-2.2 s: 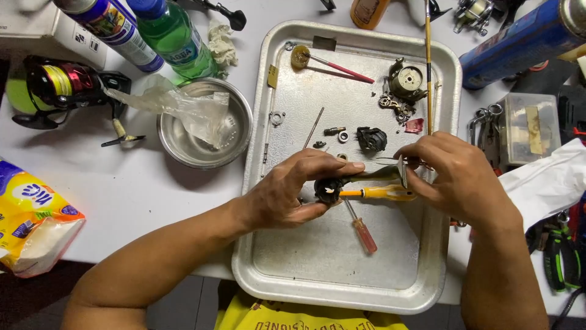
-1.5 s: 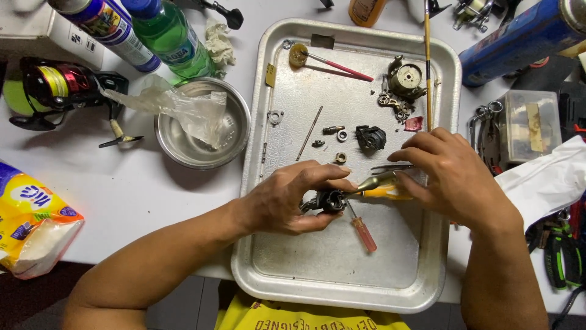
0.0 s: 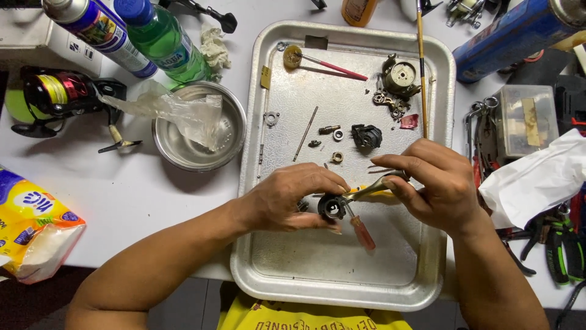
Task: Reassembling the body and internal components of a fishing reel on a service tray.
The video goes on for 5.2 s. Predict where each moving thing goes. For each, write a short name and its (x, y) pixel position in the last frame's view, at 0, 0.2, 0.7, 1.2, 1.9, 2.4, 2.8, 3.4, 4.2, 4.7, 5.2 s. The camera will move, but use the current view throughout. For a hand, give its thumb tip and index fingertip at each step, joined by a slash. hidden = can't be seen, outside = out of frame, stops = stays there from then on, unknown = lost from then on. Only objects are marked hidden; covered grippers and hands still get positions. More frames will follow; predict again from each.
fishing reel body with foot: (339, 203) (338, 201) (333, 174) (314, 131) (319, 135) (341, 175) (341, 174) (337, 172) (315, 142) (315, 150) (318, 154)
yellow-handled screwdriver: (374, 192) (374, 192) (374, 192) (374, 192) (383, 176) (388, 169) (383, 168) (382, 170) (395, 164) (392, 167) (380, 165)
left hand: (337, 232)/(343, 193) (337, 225)/(345, 190) (313, 173)/(330, 153) (308, 154)/(300, 116) (311, 161)/(304, 119) (332, 200)/(336, 148) (326, 193)/(340, 160) (323, 187)/(349, 162) (321, 172)/(324, 124) (327, 182)/(327, 129) (331, 186)/(332, 131)
right hand: (387, 179)/(376, 159) (382, 168)/(375, 167) (403, 153)/(383, 150) (378, 166)/(371, 159) (387, 188)/(391, 179) (367, 185)/(361, 182) (362, 184)/(355, 182) (361, 179)/(354, 170) (398, 180)/(394, 154) (392, 184)/(389, 163) (389, 175)/(384, 162)

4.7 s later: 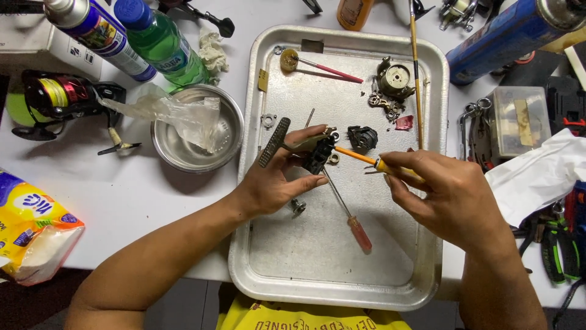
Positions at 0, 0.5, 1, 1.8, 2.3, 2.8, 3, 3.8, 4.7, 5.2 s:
fishing reel body with foot: (310, 150) (313, 154) (314, 148) (314, 150) (318, 152) (316, 151) (316, 150) (313, 148) (293, 141) (294, 157)
yellow-handled screwdriver: (385, 166) (372, 163) (382, 169) (388, 168) (396, 167) (393, 165) (392, 167) (396, 157) (410, 147) (398, 154)
left hand: (323, 182)/(322, 130) (326, 186)/(327, 132) (323, 175)/(323, 138) (323, 180)/(327, 142) (324, 182)/(331, 139) (323, 182)/(330, 140) (324, 180)/(330, 137) (322, 177)/(324, 139) (305, 162)/(311, 130) (317, 165)/(321, 159)
right hand: (387, 183)/(383, 162) (384, 174)/(378, 162) (379, 183)/(373, 161) (414, 178)/(428, 152) (411, 186)/(425, 144) (429, 181)/(419, 143) (414, 179)/(422, 149) (419, 158)/(429, 133) (437, 163)/(452, 152) (423, 164)/(436, 156)

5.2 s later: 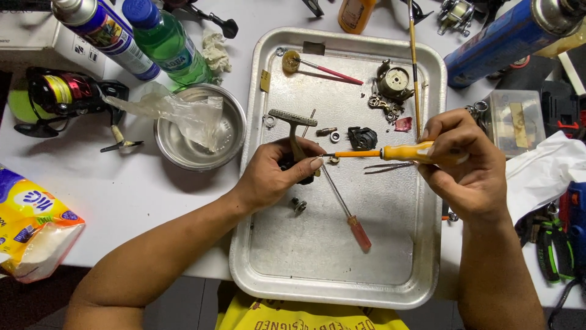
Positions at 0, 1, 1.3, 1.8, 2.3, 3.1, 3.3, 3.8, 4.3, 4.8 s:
fishing reel body with foot: (297, 156) (260, 194) (263, 199) (269, 205) (267, 201) (291, 174) (298, 179) (294, 182) stops
yellow-handled screwdriver: (398, 153) (406, 147) (408, 146) (415, 142) (413, 141) (430, 153) (424, 164) (399, 192) (373, 195) (354, 179)
left hand: (320, 163)/(323, 157) (246, 208)/(230, 212) (248, 215)/(235, 215) (250, 219)/(234, 216) (253, 218)/(232, 213) (295, 158)/(312, 156) (303, 163)/(320, 163) (303, 156)/(317, 169) (279, 130)/(317, 167) (279, 129)/(310, 177)
right hand: (423, 163)/(435, 155) (436, 158)/(455, 140) (439, 158)/(458, 142) (447, 157)/(466, 139) (442, 155)/(461, 139) (467, 147)/(467, 127) (463, 153)/(459, 135) (376, 167)/(394, 166) (355, 193)/(360, 167) (388, 167)/(398, 146)

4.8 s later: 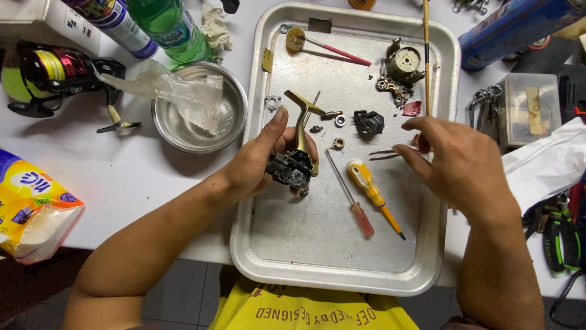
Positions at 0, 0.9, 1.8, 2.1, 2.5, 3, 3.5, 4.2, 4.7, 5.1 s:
fishing reel body with foot: (294, 163) (307, 177) (309, 179) (309, 180) (306, 183) (305, 184) (306, 186) (307, 200) (303, 189) (303, 188)
metal tweezers: (386, 154) (340, 183) (331, 194) (330, 196) (328, 199) (328, 199) (325, 204) stops
left hand: (282, 110)/(314, 161) (305, 134)/(329, 172) (311, 138)/(330, 174) (312, 139)/(330, 176) (318, 146)/(329, 178) (321, 149)/(329, 183) (323, 151)/(330, 184) (329, 161)/(327, 202) (318, 146)/(327, 188) (316, 143)/(326, 188)
right hand: (395, 153)/(407, 130) (354, 191)/(342, 175) (334, 198)/(330, 185) (333, 200)/(328, 186) (331, 201)/(329, 190) (331, 202)/(328, 191) (333, 206)/(328, 197) (327, 209)/(324, 195) (333, 210)/(329, 195) (325, 207)/(324, 196)

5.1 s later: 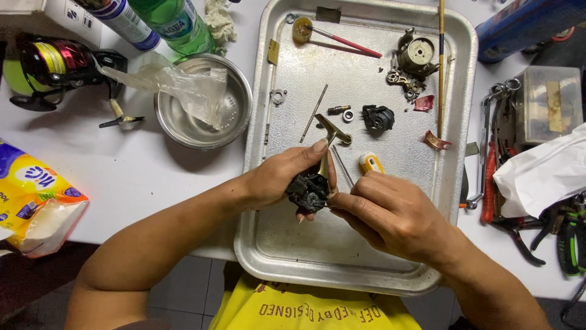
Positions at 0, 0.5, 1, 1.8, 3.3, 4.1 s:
fishing reel body with foot: (309, 188) (311, 190) (312, 192) (311, 192) (313, 189) (309, 176)
metal tweezers: (330, 207) (330, 210) (330, 211) (330, 212) (335, 204) (379, 170)
left hand: (324, 142)/(334, 187) (328, 151)/(333, 188) (331, 152)/(333, 188) (329, 150)/(333, 187) (328, 149)/(334, 187) (315, 132)/(331, 168)
right hand: (332, 208)/(331, 196) (333, 211)/(332, 199) (334, 211)/(332, 201) (338, 213)/(334, 203) (340, 204)/(335, 193) (371, 175)/(376, 158)

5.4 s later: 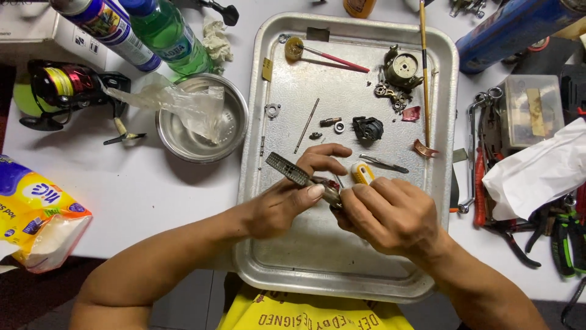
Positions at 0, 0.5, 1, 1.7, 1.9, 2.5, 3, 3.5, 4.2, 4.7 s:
fishing reel body with foot: (325, 191) (324, 197) (326, 208) (323, 205) (319, 204) (320, 198) (320, 197) (304, 187) (301, 178) (303, 177)
small red reel cap: (333, 186) (339, 192) (342, 204) (340, 199) (336, 199) (336, 190) (344, 183) (358, 185) (367, 168) (367, 166)
left hand: (316, 189)/(344, 174) (325, 206)/(350, 169) (327, 220)/(363, 197) (330, 217)/(358, 189) (322, 216)/(350, 187) (315, 209)/(341, 173) (311, 202)/(340, 165) (291, 175)/(331, 141) (288, 156)/(321, 140) (284, 151)/(318, 145)
right hand: (334, 205)/(345, 193) (336, 206)/(352, 205) (341, 210)/(343, 207) (336, 203)/(344, 206) (337, 217)/(340, 192) (345, 201)/(341, 179) (354, 187)/(341, 184) (371, 188)/(351, 189) (378, 170)/(363, 172) (378, 166)/(364, 168)

